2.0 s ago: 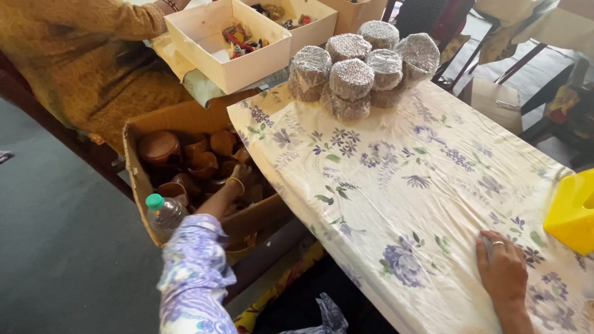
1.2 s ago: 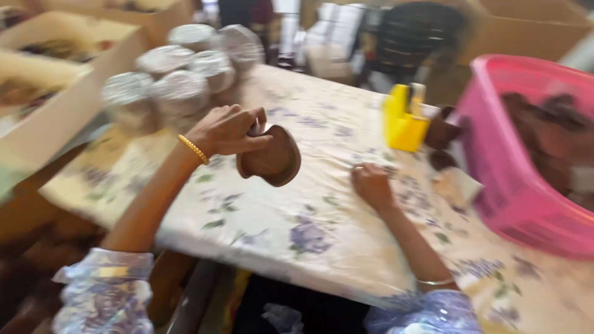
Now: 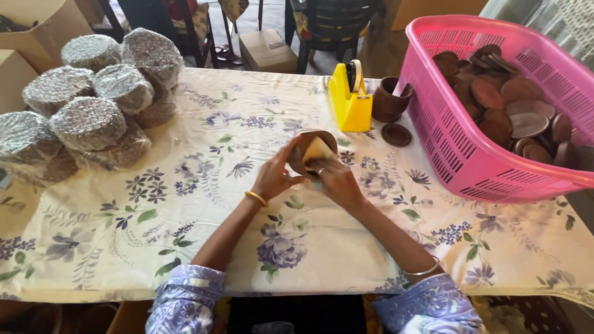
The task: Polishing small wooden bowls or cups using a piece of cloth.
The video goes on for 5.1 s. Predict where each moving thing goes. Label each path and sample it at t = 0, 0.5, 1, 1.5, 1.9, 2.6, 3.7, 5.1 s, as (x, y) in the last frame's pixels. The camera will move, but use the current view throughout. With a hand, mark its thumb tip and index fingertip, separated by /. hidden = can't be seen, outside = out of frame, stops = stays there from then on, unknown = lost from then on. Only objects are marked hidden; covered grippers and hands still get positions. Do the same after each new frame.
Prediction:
small beige polishing cloth: (317, 151) (305, 157) (315, 161) (315, 162) (312, 161) (310, 162) (317, 169) (317, 174)
left hand: (309, 182)/(297, 133) (307, 181)/(295, 133) (312, 180)/(307, 141) (307, 176)/(302, 137) stops
right hand: (320, 173)/(312, 165) (309, 175)/(304, 166) (312, 168)/(307, 161) (313, 176)/(309, 167) (315, 178)/(309, 172) (316, 175)/(310, 166) (312, 174)/(309, 168) (303, 184)/(311, 173)

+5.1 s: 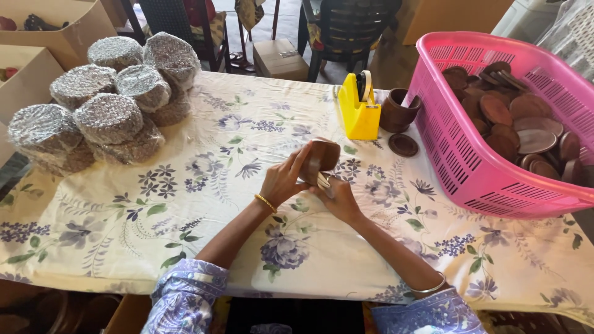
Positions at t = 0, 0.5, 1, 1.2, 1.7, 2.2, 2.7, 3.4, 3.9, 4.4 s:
brown wooden cup with cut-out side: (318, 160) (301, 163) (301, 159) (301, 160) (305, 158) (308, 162) (310, 162) (307, 157) (304, 153) (268, 167)
small beige polishing cloth: (324, 182) (317, 172) (300, 182) (313, 169) (304, 179) (307, 186) (307, 187) (325, 166) (302, 174) (270, 189)
left hand: (316, 190)/(307, 143) (307, 174)/(297, 143) (296, 155)/(291, 150) (298, 158)/(288, 147) (297, 156)/(289, 149) (295, 167)/(287, 147) (295, 168)/(290, 146) (290, 167)/(295, 146) (287, 163)/(290, 144) (248, 174)/(258, 156)
right hand: (310, 191)/(318, 181) (325, 184)/(314, 179) (323, 186)/(306, 180) (338, 173)/(315, 161) (320, 189)/(299, 176) (315, 195)/(301, 179) (310, 198)/(304, 184) (329, 174)/(317, 163) (315, 186)/(295, 169) (281, 195)/(263, 180)

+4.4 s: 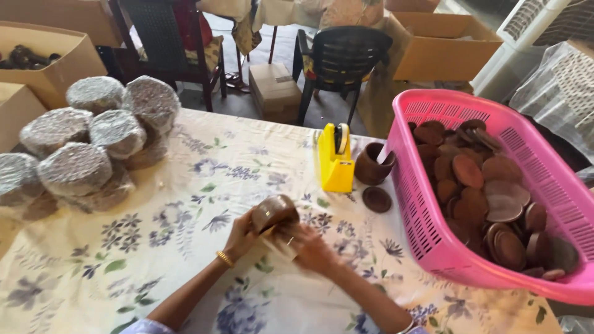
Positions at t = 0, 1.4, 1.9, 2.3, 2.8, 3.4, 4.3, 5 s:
brown wooden cup with cut-out side: (276, 215) (299, 194) (282, 171) (276, 170) (279, 167) (281, 174) (297, 175) (300, 186)
small beige polishing cloth: (279, 241) (317, 197) (300, 179) (290, 183) (296, 179) (299, 177) (315, 175) (315, 180)
left hand: (257, 224)/(266, 205) (296, 198)/(290, 202) (281, 177)/(273, 183) (275, 173)/(267, 181) (275, 171)/(270, 178) (282, 182)/(273, 192) (289, 183)/(286, 180) (292, 195)/(290, 193)
right hand: (291, 246)/(273, 233) (328, 210)/(310, 190) (301, 180)/(297, 171) (283, 189)/(290, 174) (289, 189)/(291, 171) (293, 180)/(304, 163) (313, 180)/(316, 172) (311, 181)/(315, 178)

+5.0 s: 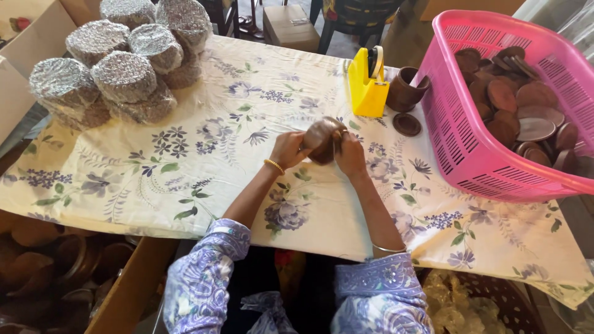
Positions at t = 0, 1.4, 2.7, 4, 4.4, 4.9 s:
brown wooden cup with cut-out side: (322, 140) (310, 125) (313, 132) (333, 131) (335, 131) (331, 139)
small beige polishing cloth: (338, 135) (329, 133) (341, 131) (355, 121) (357, 121) (343, 116)
left hand: (313, 149)/(310, 147) (307, 129)/(302, 137) (303, 121)/(290, 105) (326, 138)/(320, 125) (327, 143)/(317, 115) (337, 162)/(332, 121)
right hand: (334, 136)/(339, 133) (339, 141)/(322, 134) (337, 141)/(326, 135) (354, 126)/(360, 107) (353, 126)/(362, 103) (347, 130)/(342, 111)

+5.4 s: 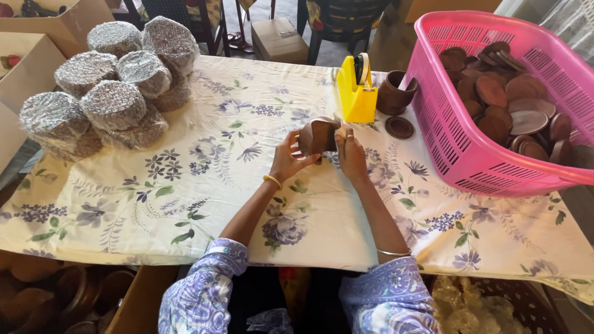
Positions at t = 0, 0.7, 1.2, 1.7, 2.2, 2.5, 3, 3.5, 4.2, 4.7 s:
brown wooden cup with cut-out side: (318, 137) (315, 141) (310, 142) (311, 148) (313, 141) (305, 138) (311, 139) (312, 148) stops
small beige polishing cloth: (340, 128) (322, 122) (318, 123) (311, 128) (311, 134) (302, 137) (305, 137) (323, 128) (319, 128) (324, 126)
left hand: (317, 156)/(305, 130) (310, 159)/(303, 128) (310, 158)/(300, 127) (317, 164)/(301, 131) (312, 163)/(296, 130) (310, 155)/(287, 125) (310, 157)/(293, 120) (322, 178)/(300, 121) (320, 181)/(304, 124) (318, 179)/(300, 120)
right hand: (339, 135)/(345, 126) (328, 136)/(326, 117) (331, 143)/(325, 118) (323, 146)/(313, 124) (315, 145)/(307, 127) (309, 151)/(302, 130) (302, 148)/(303, 132) (322, 139)/(320, 125) (337, 132)/(318, 125) (329, 136)/(323, 130)

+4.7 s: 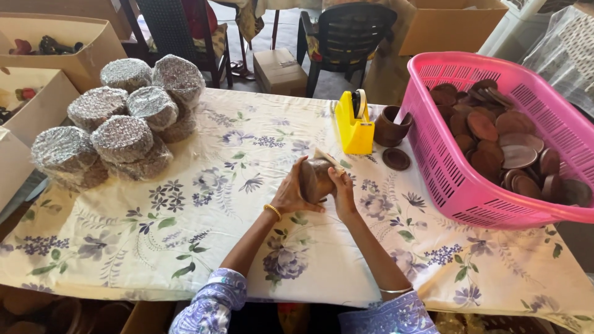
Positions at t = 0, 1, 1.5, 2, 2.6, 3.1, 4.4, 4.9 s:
brown wooden cup with cut-out side: (316, 180) (291, 166) (303, 174) (300, 171) (309, 176) (324, 194) (311, 179) (317, 179)
small beige polishing cloth: (328, 160) (309, 164) (327, 172) (320, 181) (327, 184) hidden (319, 168) (333, 163)
left hand: (323, 212)/(305, 154) (311, 189)/(270, 153) (319, 190)/(280, 154) (316, 187)/(277, 151) (317, 200)/(286, 154) (319, 215)/(325, 174) (307, 189)/(300, 162) (316, 191)/(305, 160)
right hand: (333, 170)/(327, 163) (299, 196)/(310, 165) (317, 185)/(326, 162) (318, 179)/(319, 167) (330, 176)/(323, 187) (345, 166)/(330, 171) (308, 195)/(318, 164) (320, 180)/(330, 156)

